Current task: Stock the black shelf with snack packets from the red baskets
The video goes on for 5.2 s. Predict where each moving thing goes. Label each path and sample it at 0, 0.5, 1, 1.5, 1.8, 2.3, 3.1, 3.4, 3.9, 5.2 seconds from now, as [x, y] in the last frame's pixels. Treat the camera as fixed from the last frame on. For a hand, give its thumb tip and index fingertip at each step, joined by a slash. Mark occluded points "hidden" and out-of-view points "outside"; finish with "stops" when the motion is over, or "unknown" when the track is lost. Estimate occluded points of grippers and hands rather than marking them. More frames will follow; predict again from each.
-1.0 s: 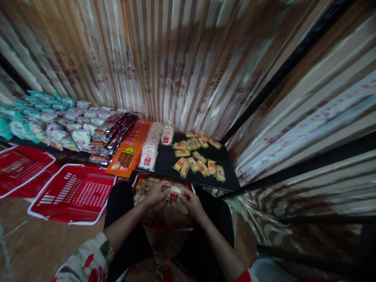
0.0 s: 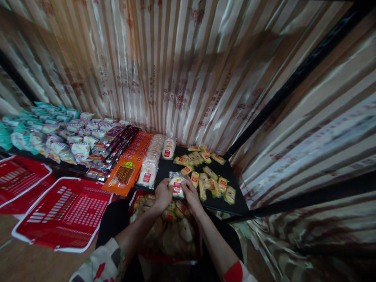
white rice cracker packet with red label: [177, 186] [170, 175] [165, 164] [168, 159] stops
left hand: [169, 186]/[171, 183] [169, 185]/[165, 171] [167, 181]/[168, 169] [169, 175]/[170, 164] [167, 173]/[169, 163] [170, 171]/[171, 162] [162, 231]/[166, 219] [153, 231]/[155, 220] [154, 235]/[159, 227] [164, 187]/[165, 186]
right hand: [183, 181]/[180, 178] [173, 174]/[173, 173] [171, 167]/[169, 162] [174, 161]/[173, 158] [172, 158]/[172, 154] [173, 159]/[171, 154] [175, 230]/[169, 220] [160, 233]/[156, 219] [160, 240]/[158, 227] [175, 190]/[175, 187]

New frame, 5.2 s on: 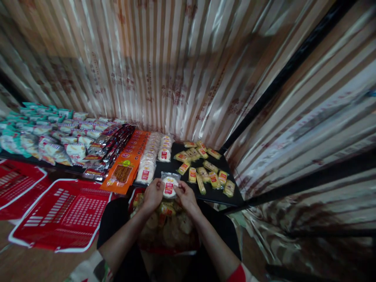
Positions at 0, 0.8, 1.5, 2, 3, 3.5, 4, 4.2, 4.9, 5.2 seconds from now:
white rice cracker packet with red label: [170, 186] [164, 160] [164, 159] [164, 160] [164, 160] [164, 160] [164, 160] [164, 160] [164, 160] hidden
white rice cracker packet with red label: hidden hidden hidden hidden [154, 234] [161, 222] [168, 207] [167, 199] [166, 172] [164, 168]
left hand: [162, 184]/[163, 182] [165, 176]/[165, 165] [165, 176]/[165, 165] [154, 205]/[160, 202] [150, 233]/[154, 228] [153, 224]/[159, 216] [162, 214]/[161, 212] [165, 207]/[163, 207] [166, 191]/[166, 185] [166, 182]/[166, 173]
right hand: [174, 185]/[173, 183] [169, 162]/[168, 161] [169, 160]/[170, 156] [166, 190]/[162, 188] [153, 240]/[149, 222] [165, 226]/[163, 214] unknown

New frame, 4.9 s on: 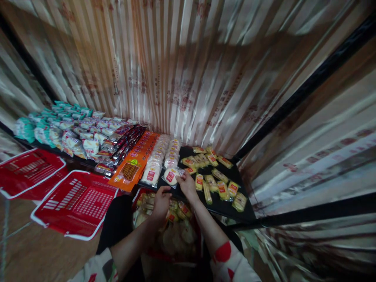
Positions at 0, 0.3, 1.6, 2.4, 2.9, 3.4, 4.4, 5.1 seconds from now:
white rice cracker packet with red label: hidden hidden hidden hidden hidden [170, 223] [171, 181] [170, 173]
left hand: [170, 195]/[170, 189] [170, 186]/[172, 177] [166, 187]/[173, 180] [147, 239]/[154, 230] [154, 235]/[158, 230] [166, 219]/[165, 217] [168, 196]/[172, 184] [167, 193]/[170, 180]
right hand: [177, 177]/[179, 173] [176, 171]/[176, 167] [176, 175]/[175, 165] [154, 241]/[149, 228] [155, 240]/[153, 226] unknown

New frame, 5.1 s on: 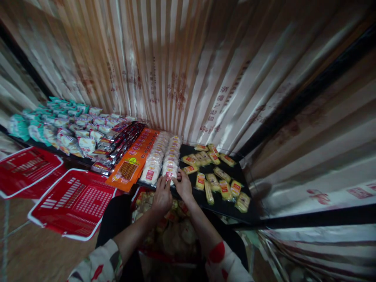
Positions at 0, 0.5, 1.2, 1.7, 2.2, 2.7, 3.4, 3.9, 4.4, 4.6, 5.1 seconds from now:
white rice cracker packet with red label: hidden hidden hidden hidden [152, 225] [160, 219] [168, 209] [169, 191] [168, 180] [168, 178] [169, 176]
left hand: [167, 193]/[170, 179] [168, 190]/[171, 177] [162, 199]/[169, 191] [142, 226]/[146, 218] [146, 217]/[150, 215] [155, 209]/[159, 206] [162, 207]/[160, 201] [162, 191]/[162, 181] [164, 195]/[169, 185] [164, 194]/[169, 184] [165, 191]/[170, 182]
right hand: [174, 177]/[177, 170] [175, 175]/[178, 169] [177, 184]/[177, 177] [155, 226]/[150, 215] [157, 226]/[152, 214] [163, 220]/[162, 215] [172, 213]/[170, 208] [174, 191]/[174, 191] [173, 181]/[174, 184] [173, 180]/[174, 183] [172, 180]/[174, 178]

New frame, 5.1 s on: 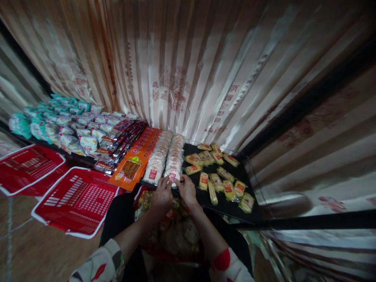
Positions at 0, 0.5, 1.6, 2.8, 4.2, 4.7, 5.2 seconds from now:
white rice cracker packet with red label: hidden hidden [153, 228] [170, 210] [172, 181] [172, 178] [171, 177]
left hand: [168, 191]/[174, 181] [170, 191]/[173, 180] [149, 233]/[152, 224] unknown
right hand: [176, 180]/[177, 178] [177, 177]/[181, 174] [159, 230]/[151, 221] [178, 207]/[175, 206] [177, 181]/[177, 181] [177, 179]/[177, 178] [176, 180]/[178, 172]

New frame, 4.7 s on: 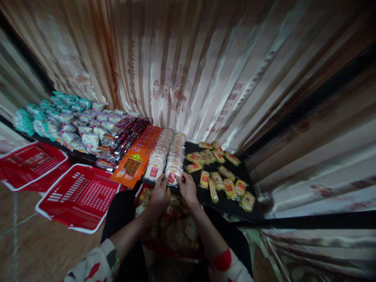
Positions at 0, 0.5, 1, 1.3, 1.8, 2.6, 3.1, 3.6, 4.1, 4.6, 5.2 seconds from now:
white rice cracker packet with red label: hidden hidden hidden hidden hidden [159, 202] [168, 203] [170, 193] [171, 181] [171, 178] [173, 175]
left hand: [167, 189]/[169, 178] [167, 191]/[170, 181] [160, 198]/[165, 192] [146, 215]/[148, 210] [142, 223]/[147, 215] [154, 208]/[152, 193] [161, 207]/[160, 198] [164, 199]/[163, 187] [165, 194]/[166, 181] [165, 194]/[166, 179] [168, 190]/[168, 177]
right hand: [178, 177]/[178, 176] [177, 178]/[179, 170] [183, 182]/[185, 175] [165, 211]/[161, 206] [163, 219]/[157, 215] [167, 207]/[162, 202] [175, 206]/[179, 195] [176, 194]/[178, 184] [177, 182]/[178, 175] [177, 180]/[178, 174] [179, 177]/[180, 171]

